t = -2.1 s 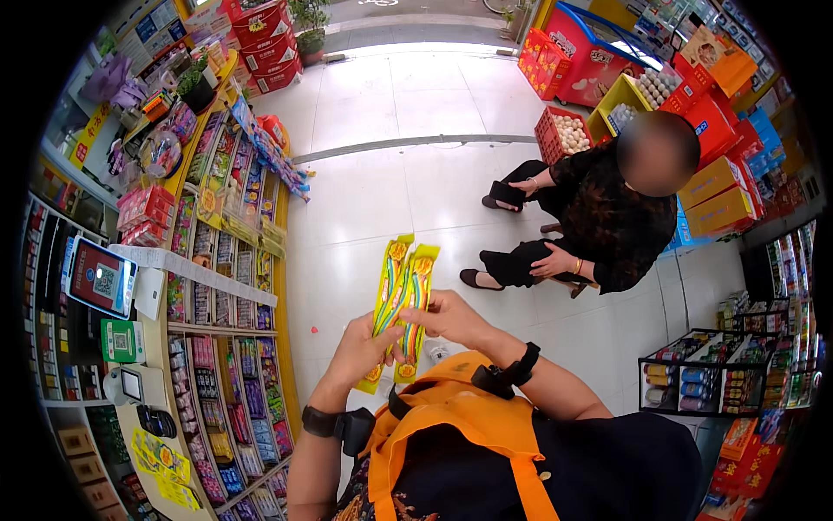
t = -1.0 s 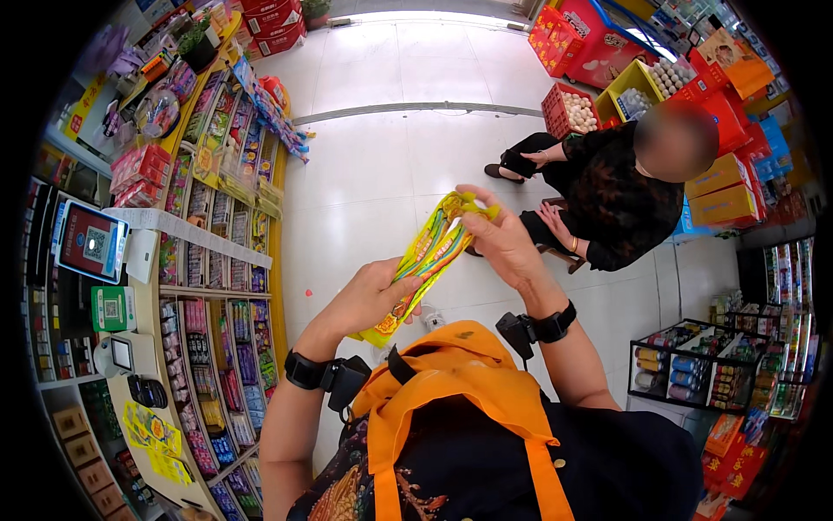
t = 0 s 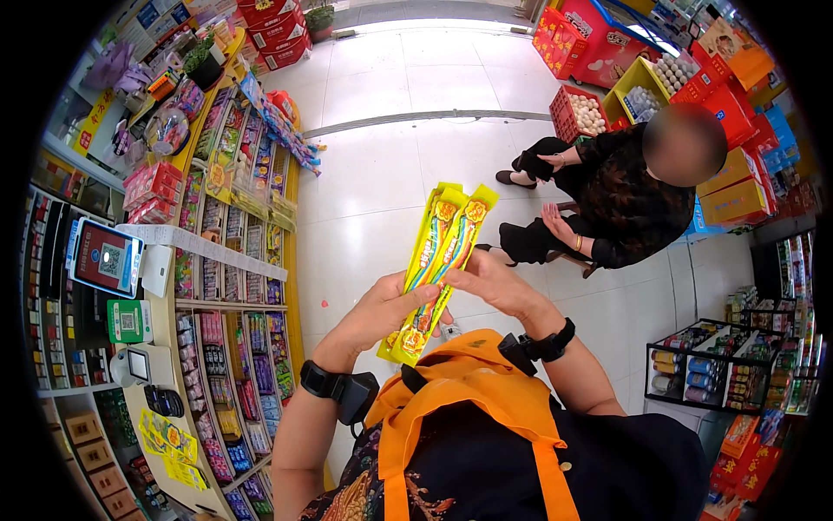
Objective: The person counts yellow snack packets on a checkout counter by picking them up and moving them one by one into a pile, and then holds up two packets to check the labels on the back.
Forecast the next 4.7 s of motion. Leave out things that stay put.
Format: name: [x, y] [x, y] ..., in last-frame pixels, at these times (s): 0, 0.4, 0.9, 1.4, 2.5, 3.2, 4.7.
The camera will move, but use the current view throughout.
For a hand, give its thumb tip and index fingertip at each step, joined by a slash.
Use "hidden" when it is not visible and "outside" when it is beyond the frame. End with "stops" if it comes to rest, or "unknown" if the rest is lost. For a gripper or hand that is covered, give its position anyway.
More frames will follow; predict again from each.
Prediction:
bunch of long yellow candy packets: [436, 271] [472, 250] [437, 225] [417, 239] [424, 237] [420, 264] [420, 291]
left hand: [437, 285]/[447, 292] [435, 285]/[452, 294] [468, 255]/[452, 226] [389, 218]/[404, 199] [359, 207]/[385, 185] [378, 223]/[378, 214] [427, 265]/[442, 269]
right hand: [447, 264]/[429, 257] [460, 232]/[433, 241] [449, 238]/[447, 217] [467, 276]/[475, 229] [505, 243]/[496, 240] [465, 303]/[461, 256] [449, 272]/[439, 260]

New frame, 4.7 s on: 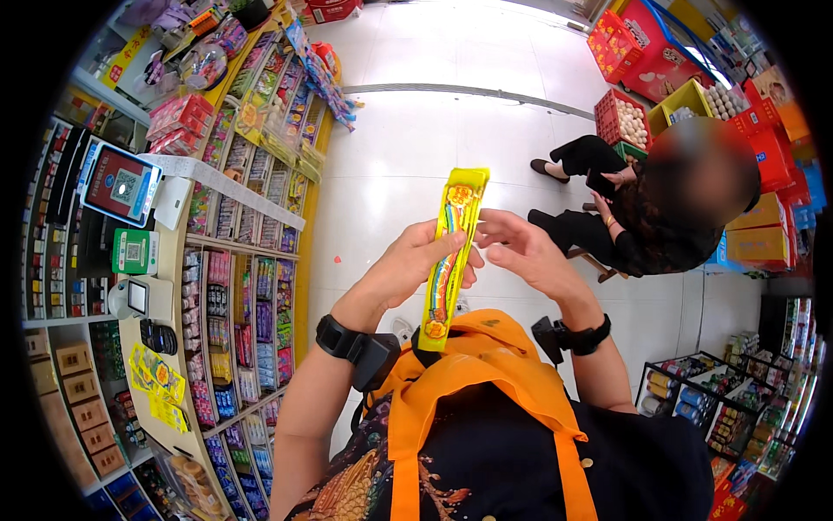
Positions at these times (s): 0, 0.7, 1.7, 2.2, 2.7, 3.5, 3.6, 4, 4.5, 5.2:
bunch of long yellow candy packets: [450, 258] [479, 223] [261, 376] [251, 477] [217, 464] [185, 453] [184, 455] [180, 455] [170, 450] [175, 428]
long yellow rainbow candy packet: hidden hidden hidden hidden hidden [167, 396] [167, 395] [157, 404] [155, 422] [172, 419]
left hand: [462, 231]/[476, 239] [414, 241]/[427, 243] [240, 382]/[243, 368] [230, 479]/[239, 480] [194, 463]/[200, 470] [163, 437]/[166, 443] [162, 439]/[165, 446] [159, 443]/[161, 448] [148, 433]/[151, 430] [152, 409]/[160, 421]
right hand: [484, 243]/[473, 230] [537, 184]/[514, 188] [289, 348]/[286, 339] [248, 452]/[253, 447] [200, 431]/[188, 424] [196, 416]/[185, 409] [196, 413]/[185, 406] [167, 402]/[163, 395] [160, 410]/[158, 406] [177, 432]/[183, 427]

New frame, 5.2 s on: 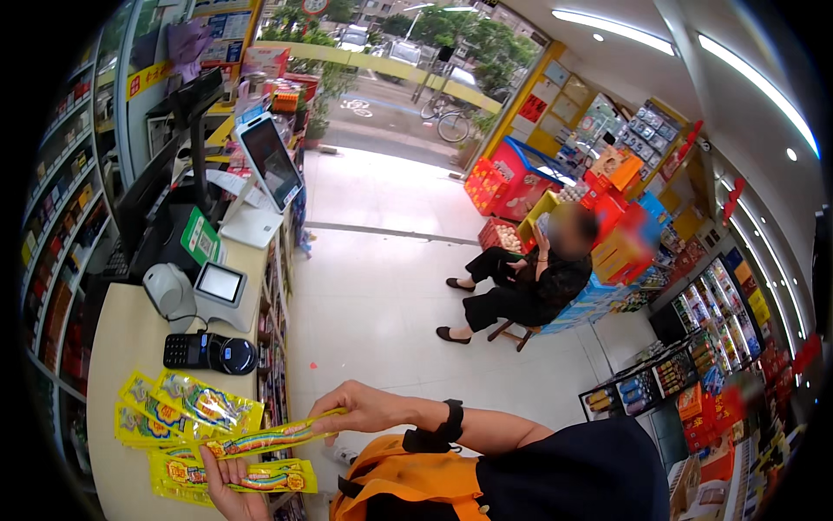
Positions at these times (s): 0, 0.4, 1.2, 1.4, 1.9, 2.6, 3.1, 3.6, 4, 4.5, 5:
bunch of long yellow candy packets: [245, 477] [256, 456] [270, 424] [261, 423] [245, 458] [238, 491] [238, 477] [237, 490] [236, 491] [244, 485] [248, 500]
long yellow rainbow candy packet: [271, 438] [294, 428] [306, 400] [296, 395] [269, 398] [249, 452] [248, 426] [231, 449] [230, 453] [243, 467] hidden
left hand: [194, 448]/[213, 468] [218, 422]/[230, 446] [240, 393]/[254, 402] [220, 391]/[234, 411] [198, 432]/[209, 426] [185, 471]/[199, 482] [189, 451]/[195, 461] [190, 465]/[198, 471] [203, 462]/[204, 465] [201, 463]/[204, 449] [187, 479]/[199, 483]
right hand: [317, 429]/[310, 432] [352, 423]/[346, 432] [347, 393]/[345, 407] [344, 380]/[344, 398] [323, 386]/[308, 393] [281, 434]/[271, 439] [299, 402]/[291, 408] [281, 413]/[277, 426] [283, 419]/[285, 436] [294, 445]/[305, 460] [285, 456]/[305, 463]

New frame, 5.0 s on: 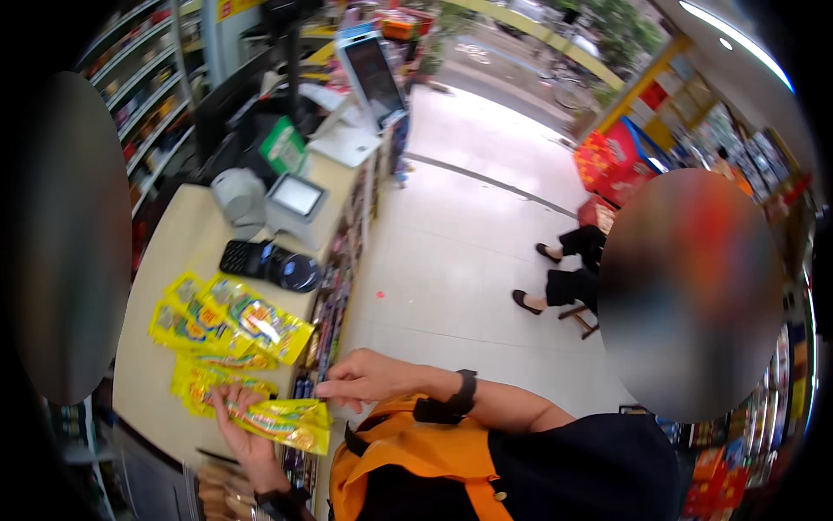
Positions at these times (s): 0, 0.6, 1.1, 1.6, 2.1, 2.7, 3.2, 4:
bunch of long yellow candy packets: [271, 418] [333, 364] [332, 367] [299, 376] [252, 409] [215, 493] [225, 450] [246, 396]
long yellow rainbow candy packet: hidden hidden hidden hidden hidden [227, 355] [233, 353] [258, 363]
left hand: [215, 382]/[225, 388] [303, 334]/[305, 318] [300, 332]/[311, 318] [272, 351]/[279, 358] [218, 386]/[225, 404] [189, 485]/[187, 480] [197, 433]/[199, 432] [228, 367]/[232, 365]
right hand: [328, 388]/[346, 400] [359, 393]/[354, 365] [360, 386]/[353, 367] [331, 391]/[317, 369] [324, 405]/[317, 386] [269, 399]/[246, 367] [265, 355]/[267, 349] [310, 355]/[300, 359]

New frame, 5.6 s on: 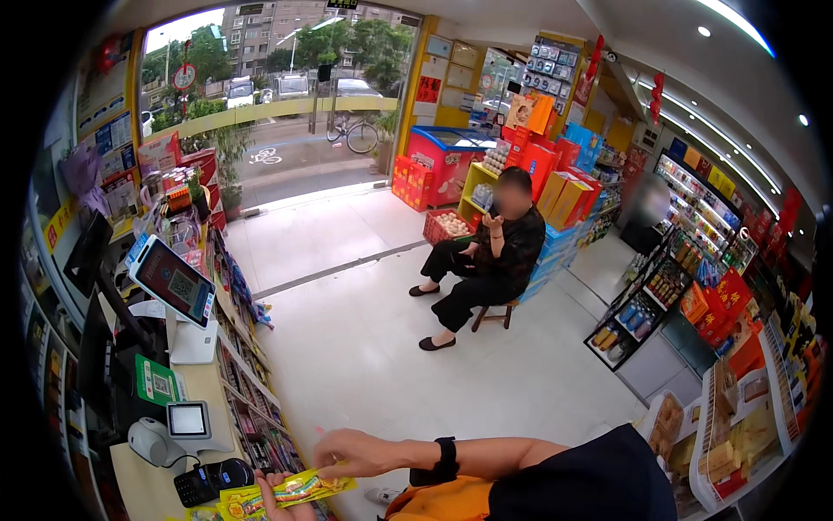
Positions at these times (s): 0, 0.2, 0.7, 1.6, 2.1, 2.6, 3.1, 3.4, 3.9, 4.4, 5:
bunch of long yellow candy packets: [286, 494] [276, 499] outside outside outside outside outside outside outside outside outside
long yellow rainbow candy packet: hidden hidden hidden outside outside [282, 511] [282, 507] [288, 501] [296, 507] [312, 510] [288, 517]
left hand: [259, 482]/[273, 477] [248, 491]/[259, 490] outside unknown
right hand: [324, 474]/[318, 461] [312, 491]/[296, 473] outside outside outside [313, 457]/[311, 466] [311, 450]/[307, 463] [320, 455]/[315, 459] [320, 464]/[318, 471] [344, 497]/[349, 496] [320, 506]/[329, 511]

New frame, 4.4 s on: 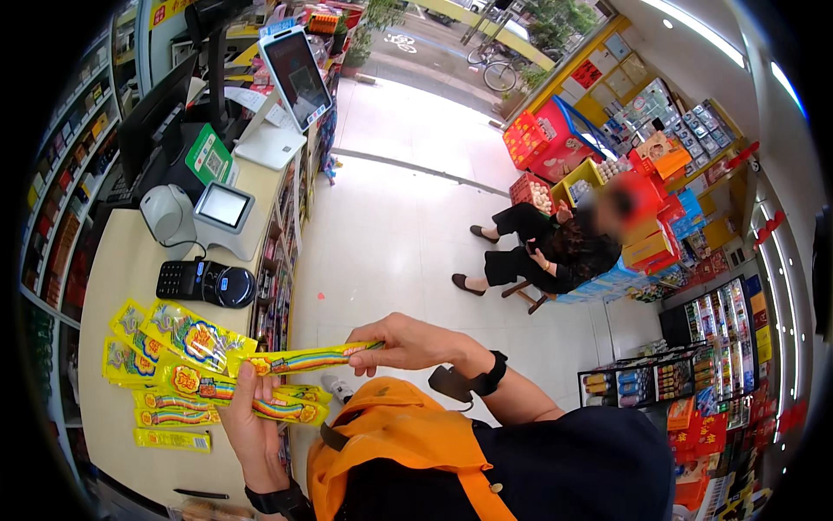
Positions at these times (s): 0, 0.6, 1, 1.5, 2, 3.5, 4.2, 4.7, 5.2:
bunch of long yellow candy packets: [247, 395] [236, 384] [207, 377] [208, 381] [205, 397] [220, 391] [210, 511] outside outside
long yellow rainbow candy packet: [306, 359] [274, 355] [260, 336] [243, 347] [222, 354] hidden hidden hidden hidden
left hand: [240, 361]/[246, 370] [236, 353]/[239, 368] [195, 348]/[204, 363] [204, 347]/[204, 356] [189, 360]/[195, 360] [189, 376]/[195, 371] [178, 505]/[179, 504] outside outside
right hand: [353, 362]/[352, 365] [321, 360]/[322, 370] [319, 330]/[315, 341] [294, 338]/[289, 344] [279, 333]/[273, 346] [270, 356]/[261, 348] [212, 425]/[206, 414] [202, 423]/[187, 416] [243, 473]/[205, 477]

